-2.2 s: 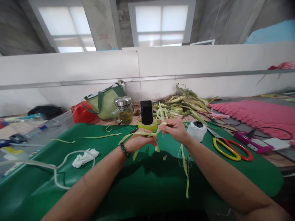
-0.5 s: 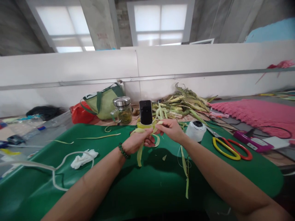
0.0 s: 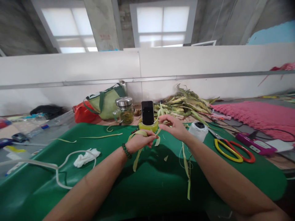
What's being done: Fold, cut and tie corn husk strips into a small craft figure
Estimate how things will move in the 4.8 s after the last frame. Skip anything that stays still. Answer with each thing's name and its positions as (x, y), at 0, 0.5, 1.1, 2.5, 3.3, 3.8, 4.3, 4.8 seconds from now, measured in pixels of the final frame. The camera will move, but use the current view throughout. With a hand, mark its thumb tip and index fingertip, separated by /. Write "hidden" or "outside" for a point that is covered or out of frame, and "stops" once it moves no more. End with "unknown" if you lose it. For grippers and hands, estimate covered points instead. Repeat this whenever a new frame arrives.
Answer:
left hand: (158, 137)/(158, 141) (157, 143)/(156, 143) (163, 136)/(162, 142) (157, 136)/(160, 137) (161, 138)/(160, 143) (154, 129)/(155, 132) (154, 128)/(156, 130) (156, 134)/(158, 135)
right hand: (158, 126)/(157, 123) (151, 140)/(154, 138) (156, 127)/(161, 130) (154, 129)/(162, 136) (156, 129)/(162, 135) (156, 139)/(159, 138) (158, 133)/(161, 135) (161, 127)/(153, 134)

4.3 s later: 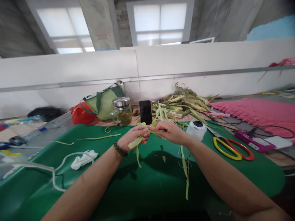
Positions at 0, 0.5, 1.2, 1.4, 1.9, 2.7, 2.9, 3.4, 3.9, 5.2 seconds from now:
bunch of pale green corn husk strips: (148, 131) (151, 133) (156, 137) (156, 138) (154, 139) (153, 135) (151, 128) (151, 132) stops
left hand: (151, 129)/(153, 130) (154, 135)/(156, 135) (156, 138)/(154, 137) (159, 139)/(154, 137) (157, 139)/(157, 137) (159, 139)/(156, 133) (154, 132)/(152, 125) (155, 133)/(151, 129) (157, 133)/(151, 131) (157, 135)/(151, 133)
right hand: (155, 133)/(158, 135) (158, 127)/(151, 134) (164, 136)/(162, 134) (163, 135)/(161, 133) (161, 135)/(161, 134) (158, 127)/(157, 128) (166, 116)/(169, 125) (152, 130)/(155, 130) (152, 134)/(156, 135) (154, 134)/(156, 133)

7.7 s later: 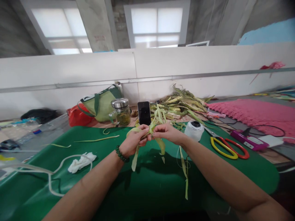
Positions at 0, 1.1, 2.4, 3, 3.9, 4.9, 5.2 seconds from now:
left hand: (153, 128)/(150, 130) (153, 135)/(154, 137) (153, 131)/(149, 134) (149, 129)/(146, 132) (147, 129)/(146, 132) (159, 141)/(154, 141) (157, 138)/(153, 139)
right hand: (151, 137)/(154, 138) (158, 132)/(161, 135) (148, 138)/(152, 142) (152, 135)/(157, 141) (154, 134)/(162, 140) (151, 131)/(154, 135) (151, 128)/(153, 132)

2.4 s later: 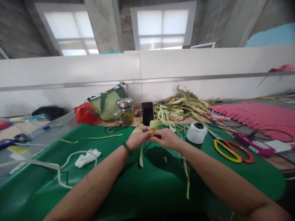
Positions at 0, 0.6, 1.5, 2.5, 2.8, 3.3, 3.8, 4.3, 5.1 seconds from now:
left hand: (156, 131)/(152, 134) (153, 129)/(149, 132) (150, 128)/(149, 132) (162, 140)/(157, 140) (160, 138)/(156, 138) (159, 134)/(154, 136) (157, 133)/(152, 137) (156, 133)/(152, 134) (151, 132)/(154, 130)
right hand: (151, 138)/(155, 142) (156, 135)/(160, 141) (157, 134)/(165, 140) (155, 131)/(158, 135) (154, 128)/(157, 132) (155, 137)/(158, 139) (156, 136)/(157, 138) (157, 134)/(158, 136) (157, 135)/(155, 137)

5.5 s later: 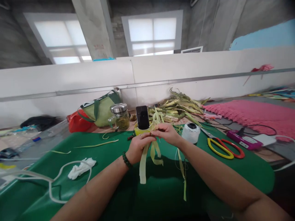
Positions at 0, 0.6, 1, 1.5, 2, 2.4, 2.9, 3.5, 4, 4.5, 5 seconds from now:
bunch of pale green corn husk strips: (150, 136) (151, 136) (150, 136) (152, 141) (149, 135) (150, 139) (150, 142) (148, 136) (146, 136) (146, 135) (143, 135)
left hand: (153, 142)/(157, 141) (152, 140)/(154, 138) (153, 140)/(156, 140) (156, 142)/(158, 143) (151, 137)/(150, 137) (153, 143)/(154, 143) (153, 148)/(154, 148) (148, 131)/(151, 139) (151, 136)/(147, 139) (150, 133)/(146, 135) (145, 128)/(143, 132)
right hand: (151, 132)/(152, 136) (152, 133)/(155, 137) (152, 132)/(154, 135) (150, 134)/(155, 136) (154, 132)/(152, 126) (153, 131)/(152, 137) (157, 131)/(152, 133) (153, 126)/(156, 134) (152, 139)/(156, 143) (152, 138)/(154, 142) (144, 139)/(150, 143)

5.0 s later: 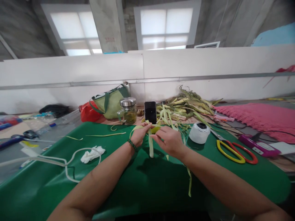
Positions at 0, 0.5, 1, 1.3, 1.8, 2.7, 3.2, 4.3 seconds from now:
bunch of pale green corn husk strips: (151, 130) (152, 130) (151, 130) (151, 130) (150, 131) (155, 132) (154, 134) (154, 137)
left hand: (154, 123)/(151, 126) (155, 124)/(154, 126) (152, 123)/(152, 127) (153, 123)/(153, 127) (151, 123)/(152, 128) (160, 133)/(160, 136) (158, 135)/(156, 139) (160, 141)/(159, 142)
right hand: (153, 133)/(157, 138) (150, 134)/(155, 140) (151, 136)/(157, 143) (151, 136)/(157, 143) (151, 136)/(155, 144) (154, 128)/(158, 133) (154, 133)/(157, 139) (151, 136)/(156, 135)

